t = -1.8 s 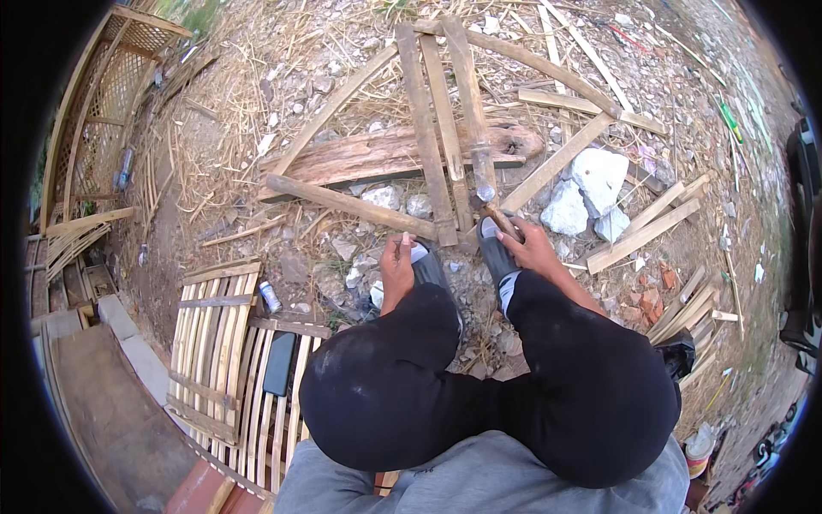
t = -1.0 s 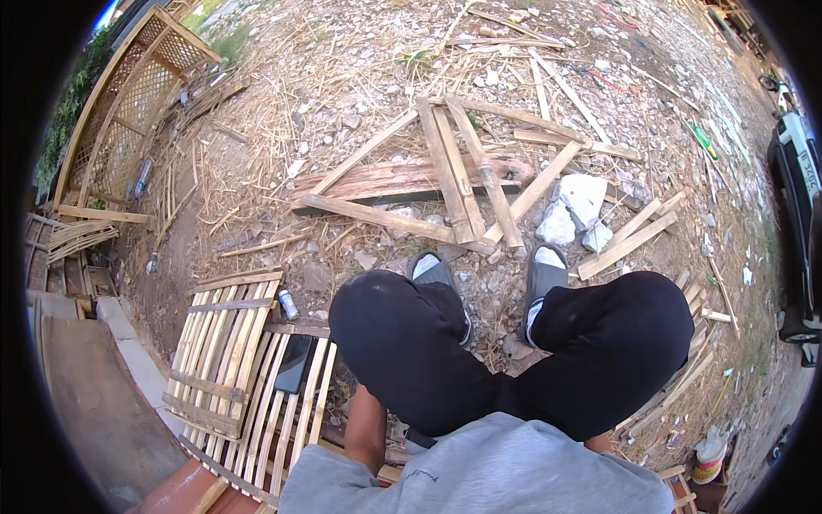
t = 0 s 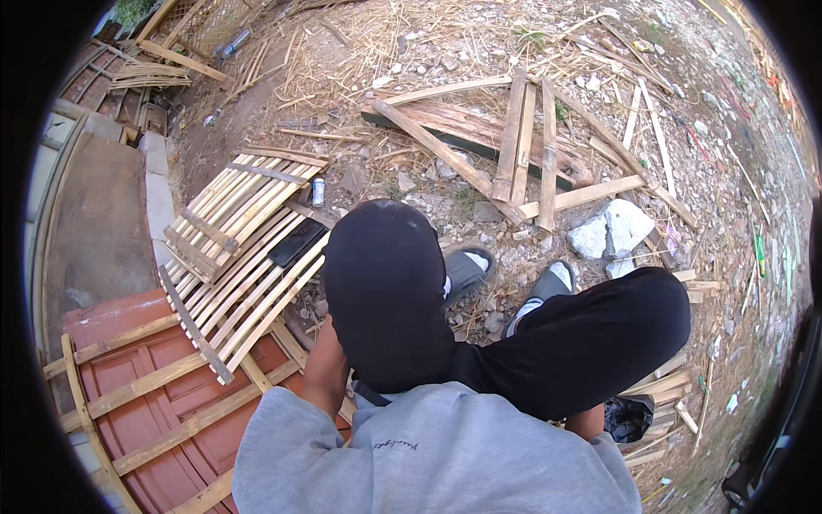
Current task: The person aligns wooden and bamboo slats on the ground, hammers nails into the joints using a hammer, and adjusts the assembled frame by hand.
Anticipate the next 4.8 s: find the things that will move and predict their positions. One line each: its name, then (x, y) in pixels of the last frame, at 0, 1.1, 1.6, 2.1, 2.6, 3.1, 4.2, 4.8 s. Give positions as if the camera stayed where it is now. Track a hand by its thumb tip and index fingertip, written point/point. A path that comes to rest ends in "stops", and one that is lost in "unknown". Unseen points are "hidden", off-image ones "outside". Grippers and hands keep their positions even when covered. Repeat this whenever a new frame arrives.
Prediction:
wooden slat frame: (521, 141) (520, 145) (577, 150) (578, 170) (544, 175) stops
bamboo slat: (550, 152) (549, 149) (612, 164) (606, 180) (577, 170) (576, 161) (562, 161) (567, 166)
left hand: (387, 233)/(391, 236) (484, 171)/(477, 172) (533, 187)/(525, 187) (553, 195)/(545, 193) (536, 234)/(528, 234) (529, 243)/(520, 243) (526, 252)/(520, 249) (524, 248)/(525, 245)
right hand: (583, 284)/(584, 286) (542, 195)/(548, 198) (591, 227)/(598, 227) (600, 223)/(601, 229) (587, 223)/(596, 215) (580, 227)/(601, 220) (574, 225)/(581, 203) (585, 228)/(597, 204)

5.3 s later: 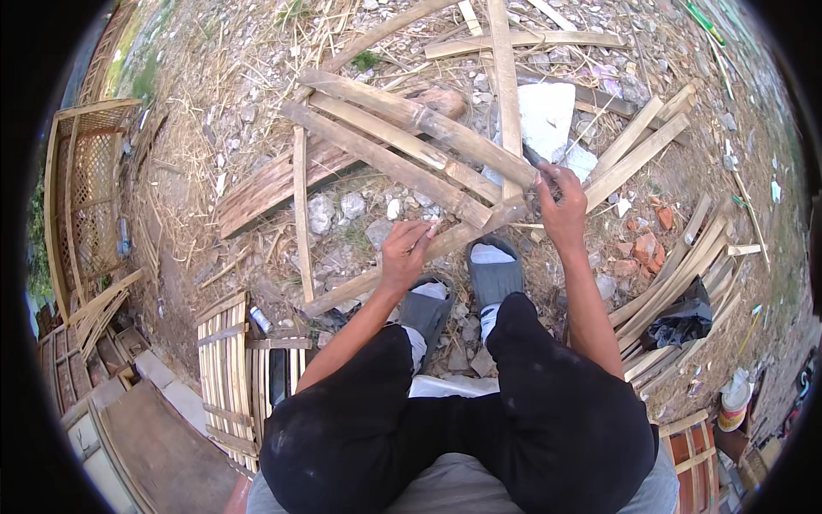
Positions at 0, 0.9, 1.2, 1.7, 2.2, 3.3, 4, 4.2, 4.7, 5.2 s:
hammer with wooden handle: (574, 315) (574, 315) (574, 315) (574, 315) (574, 315) (574, 315) (574, 315) (574, 315) (569, 319) (564, 280)
small metal nail: (434, 225) (442, 243) (501, 190) (525, 165) (520, 164) (517, 164) (505, 166) stops
left hand: (431, 234)/(433, 223) (443, 251)/(445, 238) (447, 245)/(443, 231) unknown
right hand: (541, 182)/(542, 166) (447, 251)/(446, 240) (500, 198)/(501, 188) (527, 172)/(526, 164) (523, 172)/(520, 168) (519, 174)/(520, 165) (569, 254)/(582, 232) (575, 347)/(588, 342) (555, 340)/(569, 334) (549, 308)/(564, 293)

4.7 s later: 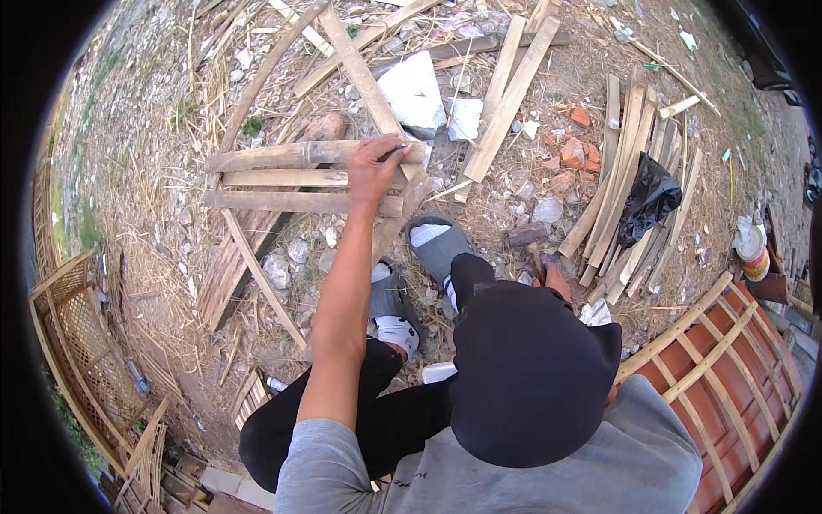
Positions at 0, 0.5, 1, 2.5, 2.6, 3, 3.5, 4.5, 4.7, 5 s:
hammer with wooden handle: (534, 253) (505, 222) (445, 155) (435, 157) (437, 154) (434, 156) (435, 152) (438, 158) (462, 146) (463, 143)
right hand: (535, 278)/(546, 266) (507, 253)/(515, 233) (455, 184)/(462, 177) (445, 181)/(454, 174) (445, 181)/(455, 174) (445, 183)/(454, 177) (446, 179)/(454, 183) (446, 184)/(453, 184) (458, 180)/(460, 183) (463, 178)/(465, 184)

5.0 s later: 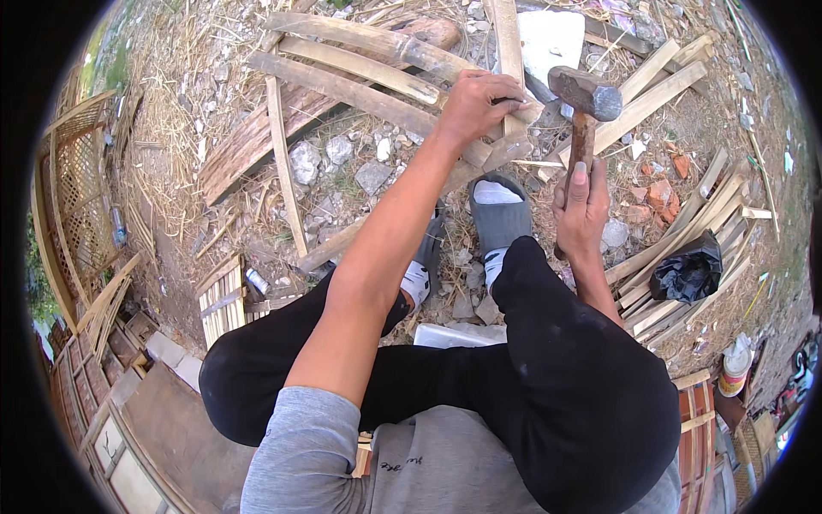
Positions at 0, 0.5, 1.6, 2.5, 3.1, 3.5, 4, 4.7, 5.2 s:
bamboo slat: (403, 48) (403, 48) (403, 48) (403, 48) (397, 53) (397, 56) (395, 57) (393, 60) (386, 59)
hammer with wooden handle: (583, 131) (550, 131) (549, 136) (577, 150) (589, 168) (580, 168) (581, 159) (576, 164) (574, 159)
left hand: (521, 104)/(520, 97) (521, 106)/(519, 98) (513, 106)/(513, 100) (500, 125)/(514, 85) (463, 82)/(466, 63) (473, 86)/(474, 70) (467, 83)/(465, 70) (466, 83)/(463, 74) (480, 91)/(467, 74)
right hand: (573, 168)/(564, 171) (561, 165)/(561, 169) (554, 166)/(554, 168) (575, 177)/(564, 189) (586, 194)/(574, 202) (576, 196)/(565, 207) (576, 188)/(563, 198) (574, 190)/(562, 202) (572, 189)/(559, 196)

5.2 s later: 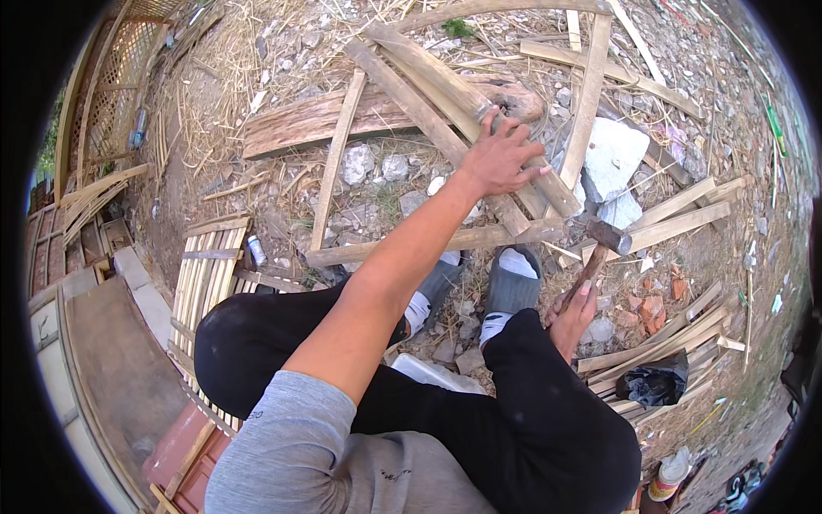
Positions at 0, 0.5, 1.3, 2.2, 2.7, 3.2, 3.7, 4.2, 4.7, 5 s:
hammer with wooden handle: (597, 258) (593, 259) (593, 261) (594, 261) (598, 245) (597, 250) (593, 253) (597, 246) (588, 244) (590, 250)
left hand: (544, 171)/(539, 151) (540, 196)/(544, 155) (535, 192)/(551, 164) (539, 194)/(552, 165) (547, 169)/(550, 161) (549, 176)/(548, 162) (543, 195)/(551, 163) (546, 171)/(547, 160) (545, 162)/(545, 153) (542, 191)/(544, 159)

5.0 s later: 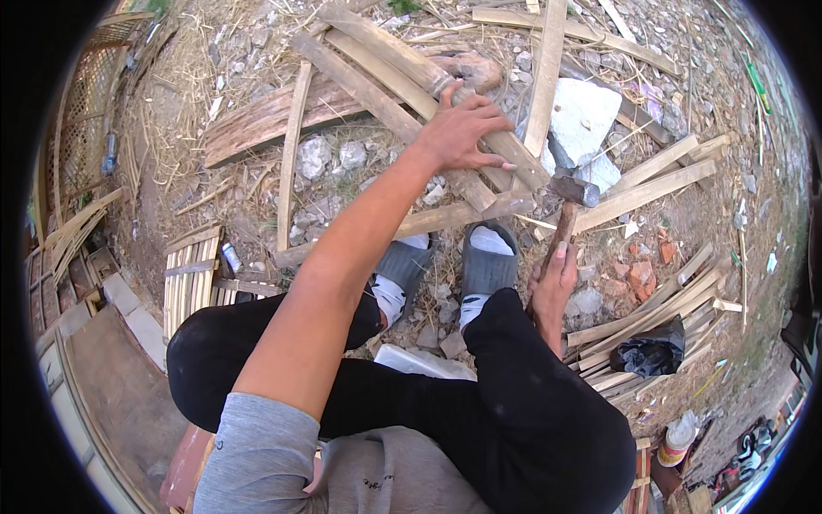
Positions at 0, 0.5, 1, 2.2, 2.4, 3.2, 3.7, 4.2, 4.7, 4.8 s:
hammer with wooden handle: (566, 220) (562, 225) (562, 228) (554, 216) (606, 231) (566, 199) (620, 268) (561, 217) (551, 206) (567, 212)
left hand: (508, 162)/(507, 127) (496, 162)/(511, 128) (496, 161)/(512, 129) (509, 134)/(512, 124) stops
right hand: (560, 245)/(550, 249) (558, 250)/(546, 256) (560, 252)/(546, 258) (551, 234)/(554, 239) (587, 266)/(579, 252) (554, 234)/(560, 230) (581, 284)/(571, 262) (554, 241)/(554, 240) (550, 231)/(554, 237) (555, 236)/(556, 240)

